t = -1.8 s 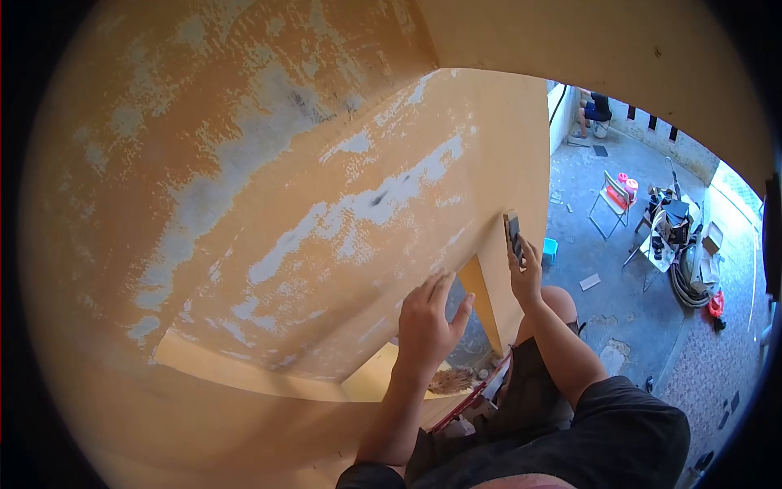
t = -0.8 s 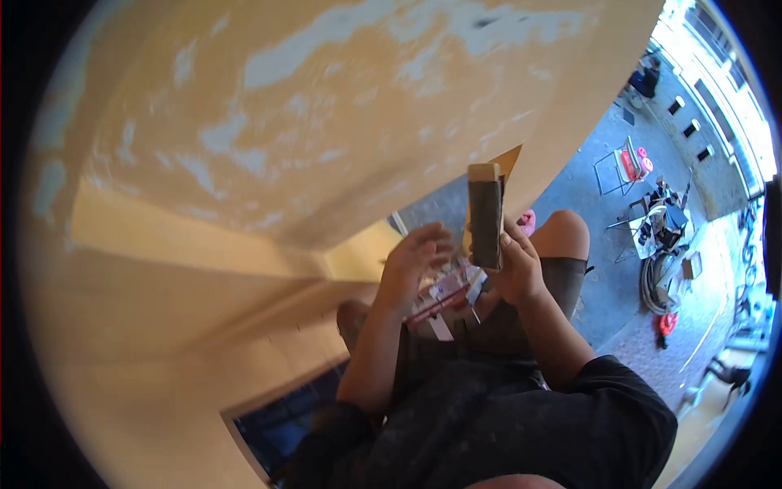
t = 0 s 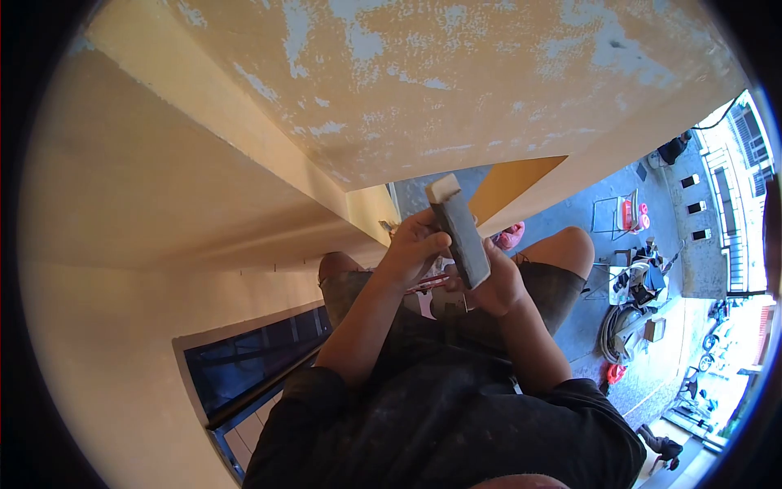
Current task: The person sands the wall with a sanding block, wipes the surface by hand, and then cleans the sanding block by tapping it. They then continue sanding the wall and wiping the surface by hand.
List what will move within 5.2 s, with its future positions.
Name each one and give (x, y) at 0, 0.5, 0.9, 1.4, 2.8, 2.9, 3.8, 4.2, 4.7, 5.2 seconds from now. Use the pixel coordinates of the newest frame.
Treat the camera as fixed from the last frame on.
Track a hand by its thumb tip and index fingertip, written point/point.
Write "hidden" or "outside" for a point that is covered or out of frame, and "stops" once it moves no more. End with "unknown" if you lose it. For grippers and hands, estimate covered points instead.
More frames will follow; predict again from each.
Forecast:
wooden sanding block wrapped in dark sandpaper: (459, 231) (468, 237) (484, 236) (493, 238) (515, 189) (546, 191) (687, 77) (670, 82) (680, 74) (695, 69)
left hand: (444, 242)/(462, 216) (467, 248)/(466, 222) (491, 252)/(477, 222) (492, 264)/(481, 217) (511, 219)/(474, 132) (544, 228)/(511, 132) (646, 83)/(668, 39) (644, 84)/(670, 35) unknown
right hand: (492, 241)/(455, 238) (471, 266)/(478, 246) (482, 272)/(494, 246) (491, 269)/(497, 248) (507, 236)/(522, 210) (536, 238)/(554, 210) (669, 87)/(685, 90) (652, 92)/(667, 90) (660, 85)/(677, 87) (678, 73)/(692, 77)

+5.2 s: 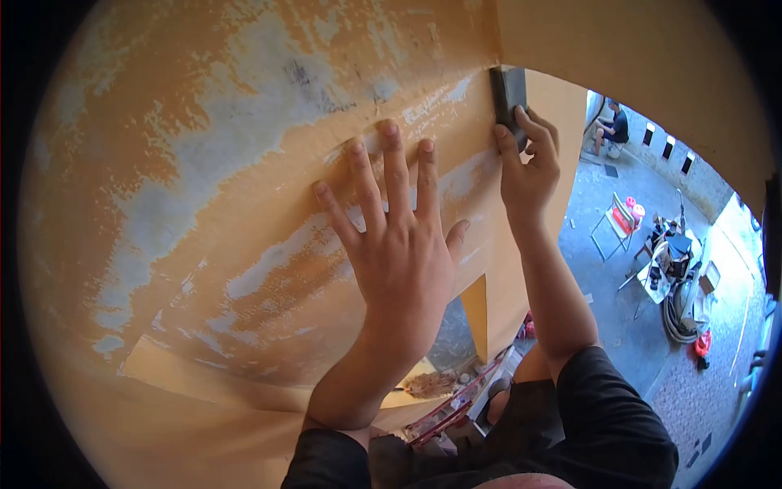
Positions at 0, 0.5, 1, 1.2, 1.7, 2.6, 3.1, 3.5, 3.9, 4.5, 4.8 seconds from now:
wooden sanding block wrapped in dark sandpaper: (511, 106) (508, 103) (506, 109) (504, 131) (503, 125) (507, 102) (507, 119) (509, 114) (509, 107) (509, 108) (504, 118)
left hand: (456, 227)/(429, 147) (461, 228)/(429, 152) (455, 233)/(427, 158) (450, 231)/(425, 158) (453, 228)/(425, 156) (436, 230)/(427, 158) (436, 230)/(425, 158) (441, 232)/(427, 159) (435, 234)/(427, 163) stops
right hand: (498, 133)/(515, 117) (496, 128)/(513, 109) (496, 138)/(511, 120) (491, 154)/(504, 138) (490, 156)/(505, 139) (493, 126)/(512, 107) (495, 150)/(511, 132) (497, 150)/(513, 133) (494, 130)/(508, 113) (496, 146)/(512, 128) (490, 149)/(505, 133)

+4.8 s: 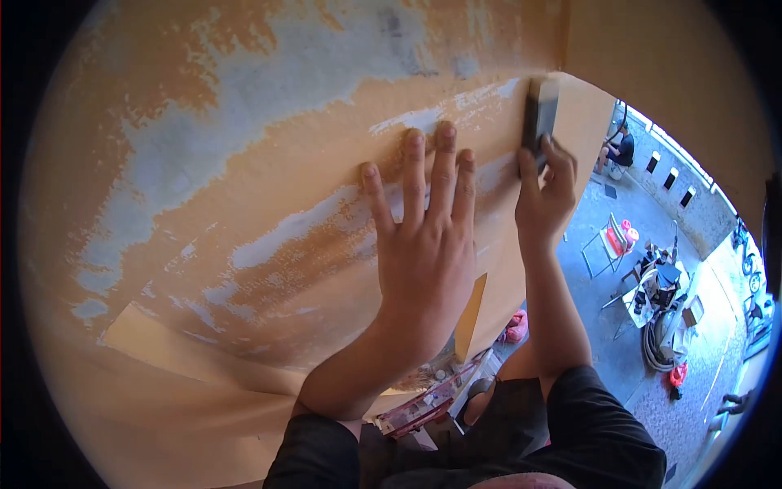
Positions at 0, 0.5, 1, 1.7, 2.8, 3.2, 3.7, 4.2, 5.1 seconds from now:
wooden sanding block wrapped in dark sandpaper: (540, 123) (538, 128) (545, 121) (548, 112) (555, 177) (556, 223) (564, 233) stops
left hand: (456, 226)/(467, 157) (463, 232)/(469, 159) (471, 234)/(468, 166) (474, 236)/(471, 160) (478, 244)/(474, 168) (487, 269)/(480, 205) (506, 314)/(511, 277) (558, 156)/(553, 93) (539, 253)/(536, 213)
right hand: (521, 151)/(538, 138) (520, 159)/(539, 146) (526, 152)/(545, 140) (528, 142)/(546, 129) (540, 204)/(556, 190) (546, 243)/(558, 234) (559, 244)/(565, 240) stops

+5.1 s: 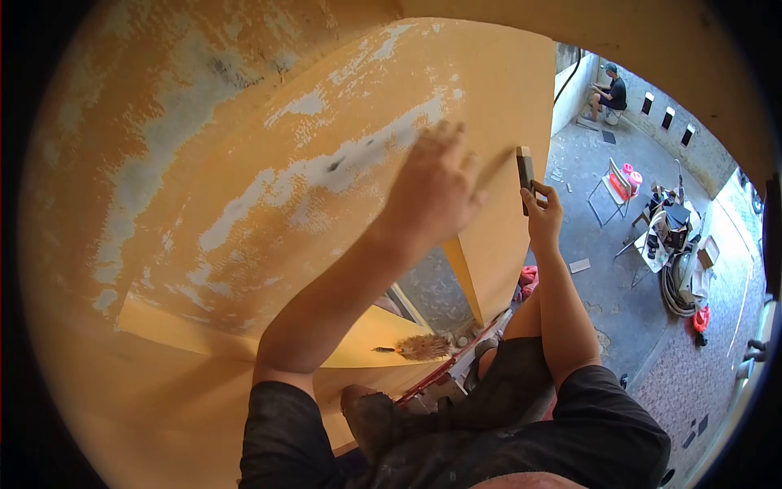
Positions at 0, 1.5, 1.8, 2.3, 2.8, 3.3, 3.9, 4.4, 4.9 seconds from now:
wooden sanding block wrapped in dark sandpaper: (525, 178) (450, 82) (445, 75) (445, 77) (448, 74) (447, 72) (494, 203) (499, 212) (530, 223)
left hand: (478, 197)/(469, 157) (394, 219)/(351, 147) (428, 135)/(426, 86) (380, 112)/(383, 88) (385, 108)/(387, 72) (391, 109)/(392, 79) (405, 156)/(399, 140) (376, 371)/(374, 357) (376, 381)/(373, 369)
right hand: (523, 190)/(530, 183) (441, 111)/(451, 88) (436, 106)/(446, 80) (433, 106)/(445, 82) (435, 99)/(449, 75) (440, 103)/(449, 79) (489, 222)/(500, 206) (495, 221)/(504, 209) (526, 225)/(535, 219)

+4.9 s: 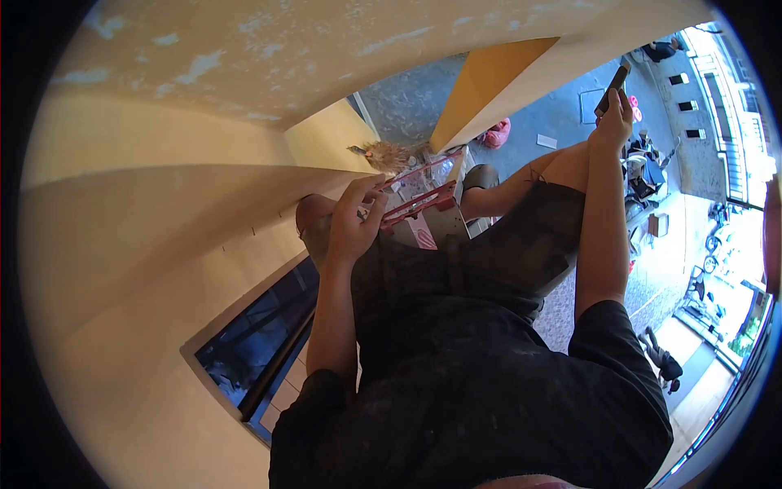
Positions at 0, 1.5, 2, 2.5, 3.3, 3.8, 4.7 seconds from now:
wooden sanding block wrapped in dark sandpaper: (612, 89) (595, 70) (591, 67) (591, 66) (549, 136) (492, 142) (620, 67)
left hand: (385, 198)/(381, 179) (433, 161)/(432, 163) (410, 179)/(409, 181) (410, 179)/(406, 182) (405, 165)/(405, 170) (400, 158)/(402, 163) (665, 26)/(670, 22)
right hand: (611, 89)/(614, 89) (592, 73)/(598, 71) (590, 72)/(595, 70) (589, 71)/(594, 69) (559, 139)/(559, 130) (501, 136)/(497, 130) (619, 81)/(621, 66)

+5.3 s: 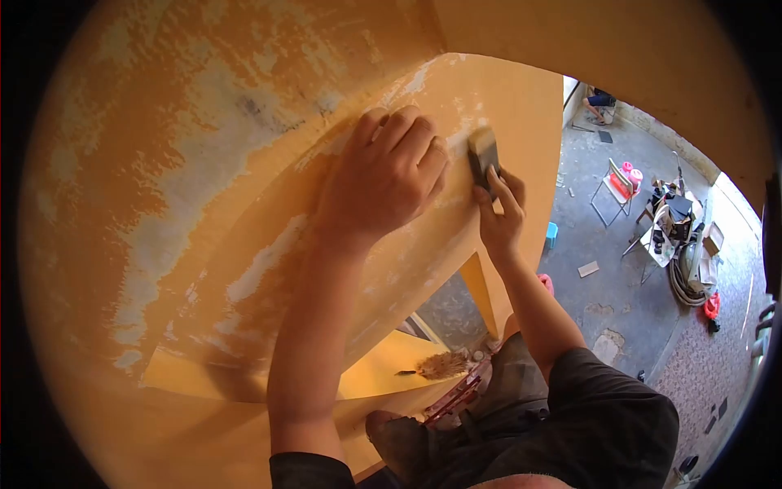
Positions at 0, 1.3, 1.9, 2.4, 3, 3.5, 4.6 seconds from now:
wooden sanding block wrapped in dark sandpaper: (485, 163) (479, 101) (481, 114) (480, 110) (474, 90) (490, 165) (415, 372)
left hand: (435, 164)/(429, 150) (433, 158)/(421, 152) (434, 149)/(419, 143) (436, 154)/(420, 154) (435, 155)/(420, 154) (441, 156)/(421, 158) (394, 405)/(388, 395)
right hand: (476, 187)/(486, 166) (476, 131)/(485, 107) (472, 131)/(481, 106) (471, 136)/(482, 111) (467, 118)/(478, 94) (487, 195)/(494, 174) (419, 388)/(416, 371)

